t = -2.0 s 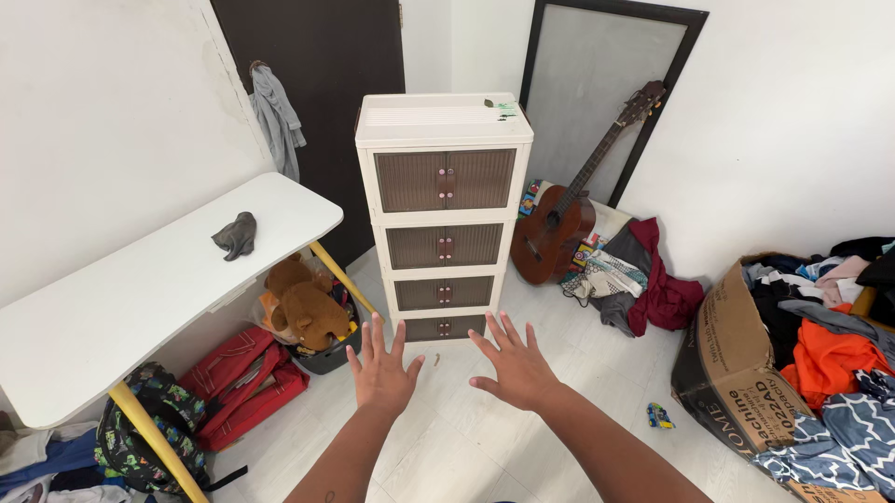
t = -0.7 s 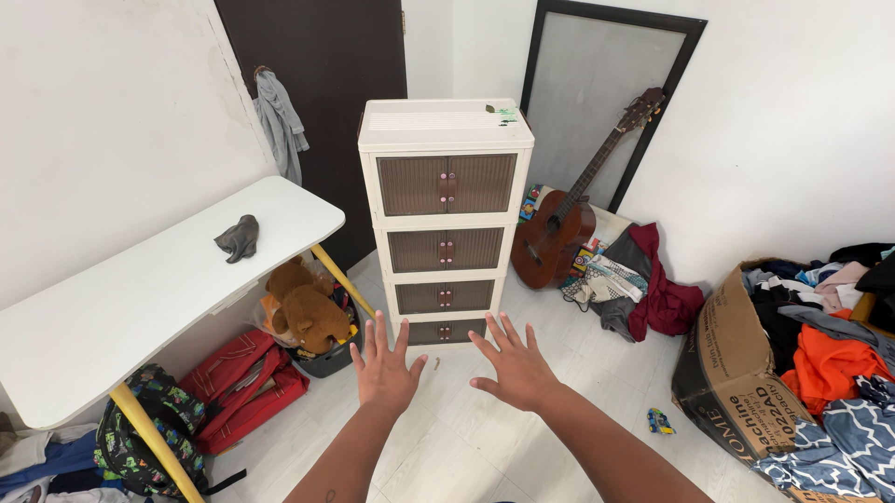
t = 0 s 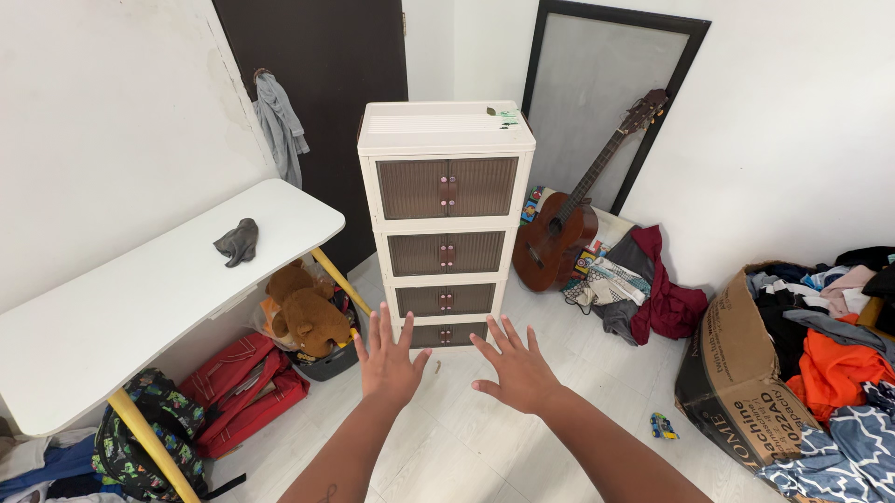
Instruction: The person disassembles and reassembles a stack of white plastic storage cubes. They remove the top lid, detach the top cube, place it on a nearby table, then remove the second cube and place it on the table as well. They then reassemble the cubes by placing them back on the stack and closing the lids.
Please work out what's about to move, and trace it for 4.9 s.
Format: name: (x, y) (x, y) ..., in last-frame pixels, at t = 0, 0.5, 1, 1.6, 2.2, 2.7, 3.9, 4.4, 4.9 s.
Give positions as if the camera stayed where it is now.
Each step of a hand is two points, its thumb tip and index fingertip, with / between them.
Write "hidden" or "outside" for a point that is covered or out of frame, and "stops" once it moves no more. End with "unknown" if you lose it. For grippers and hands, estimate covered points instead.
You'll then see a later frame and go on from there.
white ribbed plastic lid with green stains: (445, 126) (445, 126) (445, 126) (445, 126) (438, 149) (439, 155) (434, 131) (433, 128) (431, 117)
left hand: (429, 351)/(408, 314) (434, 337)/(414, 302) (398, 252)/(380, 241) (367, 168)/(346, 158) (347, 155)/(348, 173) (337, 175)/(341, 183) (349, 140)/(352, 155) (343, 138)/(351, 154) (336, 151)/(347, 161)
right hand: (472, 387)/(474, 336) (474, 372)/(475, 323) (455, 268)/(462, 246) (458, 179)/(470, 171) (537, 158)/(545, 174) (547, 165)/(546, 181) (528, 138)/(540, 165) (537, 135)/(533, 161) (540, 111)/(537, 139)

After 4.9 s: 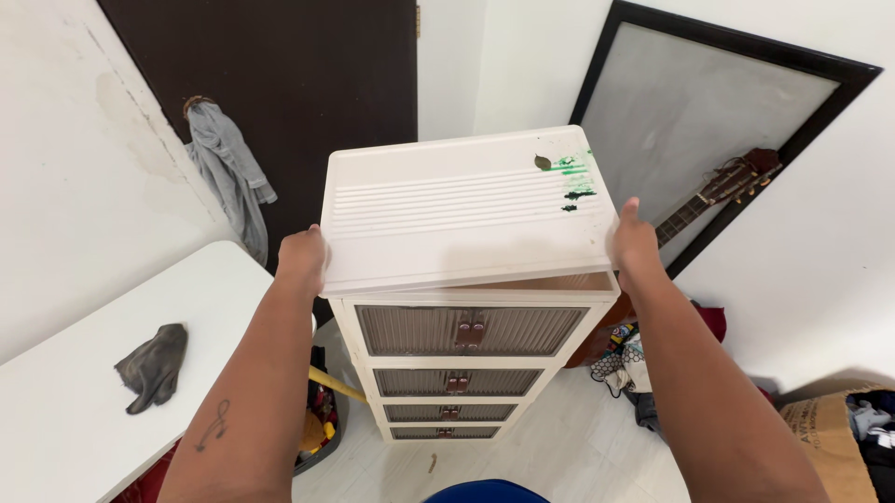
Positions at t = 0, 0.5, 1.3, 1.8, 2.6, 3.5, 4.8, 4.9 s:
white ribbed plastic lid with green stains: (466, 208) (416, 215) outside outside outside outside stops
white rectangular plastic rim frame: (482, 291) (482, 291) (482, 291) (482, 291) (482, 291) (482, 291) (473, 251) (474, 249)
left hand: (314, 226)/(330, 241) (270, 238)/(283, 240) outside outside outside (144, 335)/(127, 327) (346, 268)/(337, 269) (347, 266)/(337, 268)
right hand: (634, 198)/(616, 227) (578, 191)/(558, 212) (259, 240)/(271, 269) (143, 382)/(172, 387) (143, 415)/(177, 397) (225, 344)/(232, 336) (603, 268)/(619, 274) (603, 269)/(619, 274)

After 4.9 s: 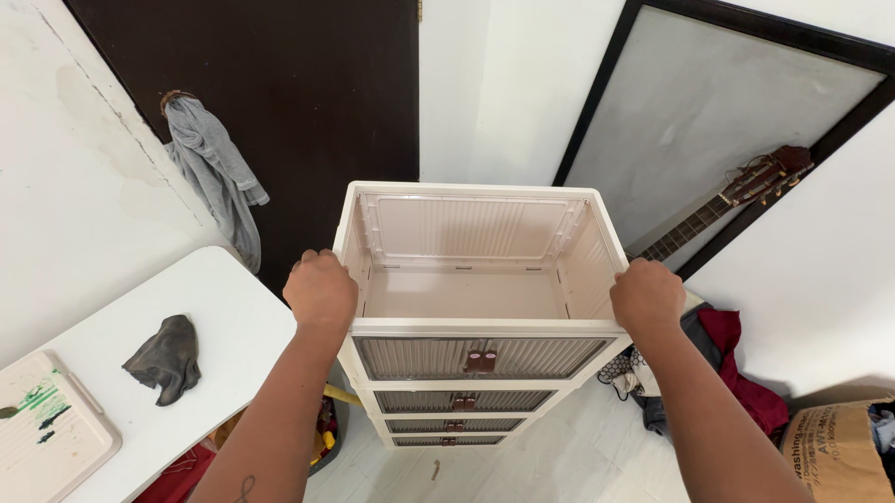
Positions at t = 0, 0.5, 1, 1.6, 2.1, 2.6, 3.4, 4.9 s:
white rectangular plastic rim frame: (478, 254) (480, 258) (477, 256) (466, 261) (447, 270) (448, 273) (450, 276) (459, 266)
left hand: (342, 272)/(332, 274) (336, 272)/(330, 270) (334, 274)/(330, 270) (338, 275)/(329, 265) (345, 338)/(332, 291) (344, 338)/(335, 295) (342, 339)/(337, 297) (341, 323)/(335, 284)
right hand: (617, 278)/(633, 283) (453, 340)/(470, 311) (446, 334)/(470, 326) (337, 345)/(349, 328) (336, 333)/(347, 327) (340, 333)/(358, 327) (340, 335)/(362, 328) (411, 329)/(430, 315)

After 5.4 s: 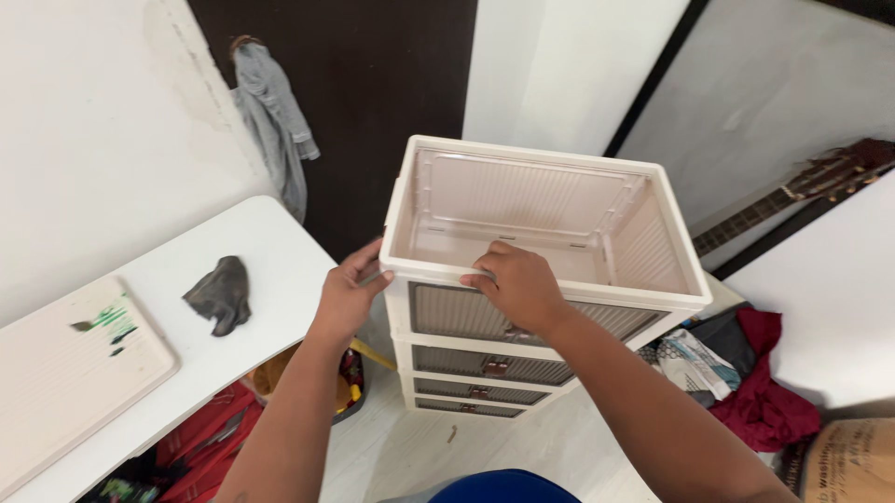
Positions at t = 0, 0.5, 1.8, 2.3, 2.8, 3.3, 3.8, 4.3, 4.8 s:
white rectangular plastic rim frame: (541, 217) (539, 214) (546, 229) (559, 243) (542, 233) (535, 235) (529, 235) (510, 237) (513, 232)
left hand: (394, 272)/(380, 230) (501, 284)/(496, 275) (419, 176)/(407, 172) (431, 169)/(418, 173) (421, 150)/(410, 128) (514, 164)/(510, 154) (522, 171)/(516, 156) (612, 177)/(611, 171) (613, 174)/(614, 162)
right hand: (467, 281)/(481, 277) (593, 297)/(603, 287) (438, 156)/(443, 141) (437, 166)/(440, 150) (540, 175)/(545, 160) (584, 178)/(593, 167) (632, 193)/(638, 171) (647, 184)/(652, 173) (648, 171)/(661, 164)

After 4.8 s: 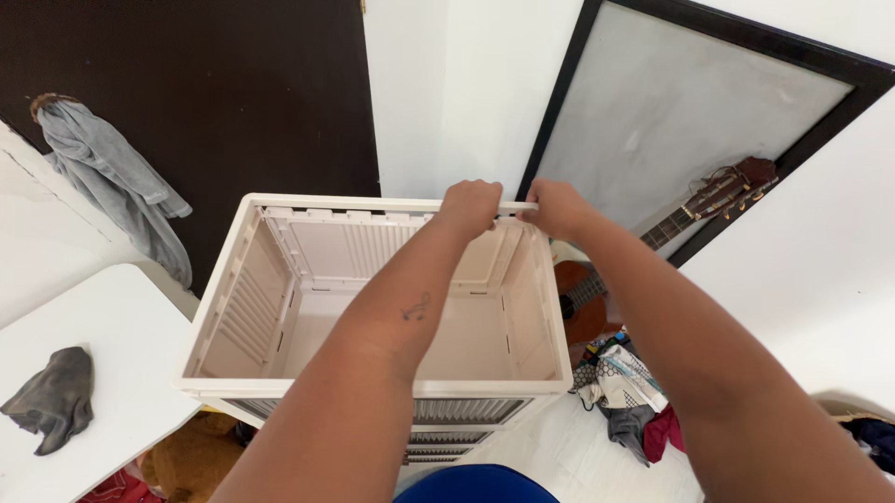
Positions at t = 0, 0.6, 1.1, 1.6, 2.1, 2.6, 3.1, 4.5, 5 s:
white rectangular plastic rim frame: (385, 291) (384, 300) (384, 302) (383, 297) (383, 293) (384, 295) (384, 302) (383, 288) (361, 292)
left hand: (488, 219)/(488, 205) (532, 417)/(526, 391) (535, 414)/(531, 395) (531, 388)/(533, 386) (526, 390)/(532, 387) (529, 397)/(533, 391) (542, 410)/(537, 392) (224, 376)/(196, 325) (209, 365)/(209, 320)
right hand: (520, 215)/(535, 206) (549, 328)/(564, 321) (549, 321)/(558, 324) (551, 337)/(563, 334) (551, 330)/(561, 332) (555, 335)/(568, 330) (546, 361)/(552, 328) (261, 374)/(276, 359) (256, 371)/(271, 360)

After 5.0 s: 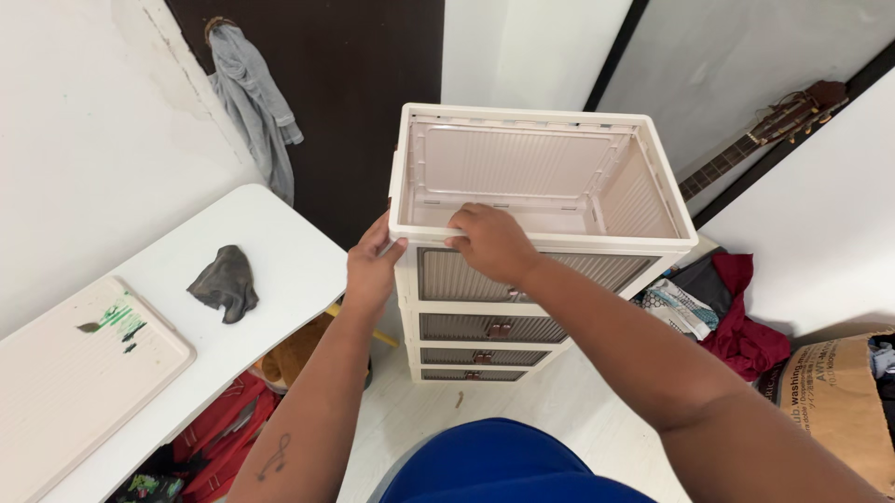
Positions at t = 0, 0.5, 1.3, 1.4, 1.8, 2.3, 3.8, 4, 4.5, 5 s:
white rectangular plastic rim frame: (536, 175) (523, 155) (527, 166) (528, 164) (526, 158) (535, 183) (532, 190) (552, 167) (448, 166) (212, 240)
left hand: (405, 240)/(397, 207) (395, 238)/(388, 207) (407, 203)/(401, 192) (405, 199)/(402, 187) (402, 181)/(402, 164) (403, 202)/(405, 187) (383, 196)/(399, 202) (381, 192)/(397, 199) (283, 226)/(295, 227) outside
right hand: (447, 243)/(455, 236) (393, 199)/(408, 196) (615, 246)/(634, 235) (617, 246)/(634, 235) (609, 250)/(638, 240) (663, 216)/(689, 227) (682, 214)/(673, 242) (721, 161)/(715, 198) (611, 171)/(604, 186) (398, 202)/(388, 210)

